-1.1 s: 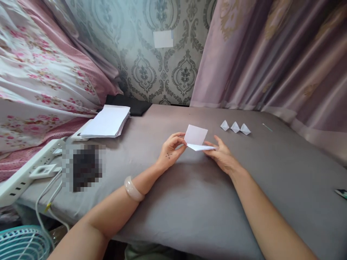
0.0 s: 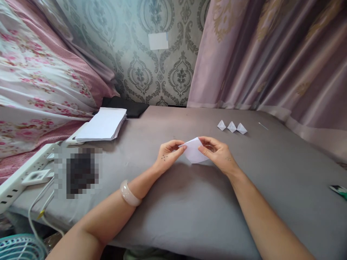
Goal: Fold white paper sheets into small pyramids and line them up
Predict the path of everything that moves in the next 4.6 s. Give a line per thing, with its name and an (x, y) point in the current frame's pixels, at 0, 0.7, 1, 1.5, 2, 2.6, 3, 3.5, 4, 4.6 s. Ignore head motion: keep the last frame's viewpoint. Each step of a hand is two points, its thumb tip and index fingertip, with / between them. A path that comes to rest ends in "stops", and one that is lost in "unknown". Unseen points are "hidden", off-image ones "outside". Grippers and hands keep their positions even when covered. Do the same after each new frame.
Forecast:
white folded paper sheet: (195, 150) (198, 150) (200, 149) (198, 147) (199, 149) (199, 154) (199, 154) (196, 152) (196, 150) (195, 139)
left hand: (187, 148)/(186, 146) (197, 157)/(197, 157) (198, 160)/(198, 161) (192, 151)/(189, 141) (195, 157)/(194, 153) (190, 150)/(188, 139) (190, 150)/(188, 142) (189, 150)/(185, 143) (191, 151)/(188, 143) (185, 142)/(183, 142)
right hand: (198, 148)/(198, 140) (202, 142)/(202, 141) (204, 141)/(204, 141) (203, 141)/(203, 138) (204, 142)/(208, 130) (202, 144)/(201, 135) (201, 145)/(200, 135) (200, 147)/(198, 145) (202, 145)/(201, 145) (220, 140)/(222, 125)

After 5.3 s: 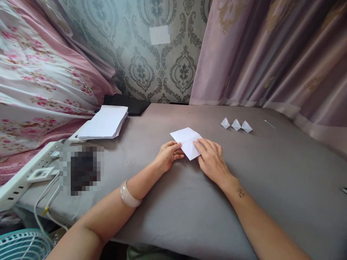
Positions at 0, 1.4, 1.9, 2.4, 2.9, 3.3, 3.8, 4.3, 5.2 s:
left hand: (183, 144)/(180, 145) (181, 145)/(184, 142) (181, 155)/(184, 154) (181, 156)/(180, 156) (180, 153)/(179, 156) (180, 152)/(179, 155) (181, 153)/(178, 155) (175, 153)/(176, 152) (184, 150)/(189, 151)
right hand: (203, 154)/(194, 143) (209, 151)/(218, 133) (197, 160)/(193, 155) (196, 155)/(197, 161) (195, 152)/(197, 158) (196, 152)/(199, 156) stops

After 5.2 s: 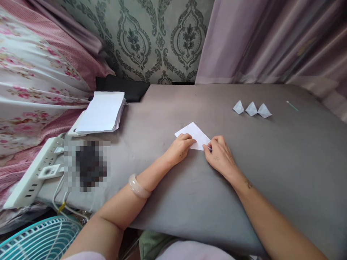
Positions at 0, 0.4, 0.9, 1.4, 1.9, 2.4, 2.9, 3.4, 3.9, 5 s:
left hand: (192, 143)/(197, 143) (191, 144)/(198, 143) (189, 145)/(197, 142) (189, 143)/(181, 131) (179, 143)/(181, 131) (184, 156)/(193, 135) (185, 150)/(194, 151) (195, 153)/(197, 153) (194, 144)/(191, 145) (193, 143)/(191, 142)
right hand: (205, 146)/(208, 148) (205, 146)/(208, 149) (210, 148)/(208, 146) (189, 156)/(194, 144) (199, 146)/(195, 140) (205, 149)/(196, 146) (206, 154)/(196, 151) (212, 154)/(198, 152) (213, 157)/(200, 155) (213, 158)/(198, 154)

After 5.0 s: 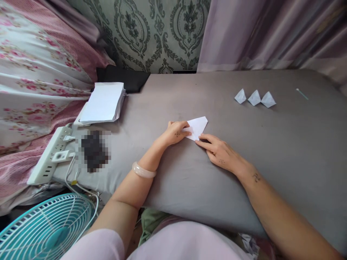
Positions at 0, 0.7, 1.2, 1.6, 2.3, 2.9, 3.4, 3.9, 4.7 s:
left hand: (190, 132)/(189, 131) (189, 128)/(188, 130) (188, 128)/(187, 130) (188, 128)/(187, 129) (188, 128)/(186, 127) (185, 145)/(188, 137) (186, 142)/(187, 136) (178, 126)/(182, 123) (194, 136)/(200, 136)
right hand: (209, 147)/(194, 143) (206, 144)/(195, 144) (208, 143)/(195, 144) (209, 142)/(195, 143) (208, 143)/(196, 145) (200, 150)/(191, 146) (201, 149)/(191, 146) (201, 150)/(191, 146) (213, 144)/(206, 137)

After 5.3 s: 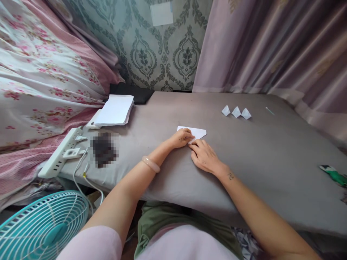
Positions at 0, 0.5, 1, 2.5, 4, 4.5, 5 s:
left hand: (193, 138)/(196, 139) (193, 141)/(194, 142) (192, 140)/(193, 143) (183, 131)/(185, 133) (186, 133)/(182, 138) (180, 129)/(181, 127) (182, 124)/(181, 125)
right hand: (193, 151)/(188, 147) (201, 129)/(194, 127) (197, 130)/(191, 128) (203, 134)/(198, 135) (200, 135)/(200, 138) (204, 134)/(204, 126) (205, 132)/(209, 120)

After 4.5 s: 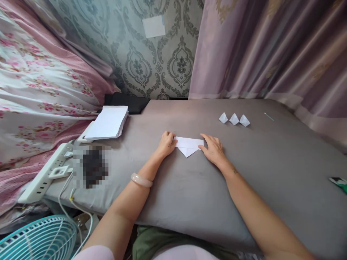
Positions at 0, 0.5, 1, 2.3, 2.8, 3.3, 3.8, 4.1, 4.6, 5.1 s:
left hand: (175, 140)/(176, 137) (176, 136)/(175, 137) (176, 134)/(177, 136) (178, 141)/(179, 141) (179, 146)/(180, 149) (177, 144)/(175, 146) (175, 143)/(174, 146) (176, 143)/(174, 147) (176, 144)/(174, 147) (175, 144)/(175, 142)
right hand: (201, 145)/(200, 136) (201, 143)/(205, 130) (203, 141)/(204, 135) (206, 143)/(201, 144) (201, 149)/(199, 151) (204, 145)/(205, 149) (204, 145)/(205, 150) (203, 145)/(206, 150) (203, 145)/(205, 150) (203, 146)/(205, 145)

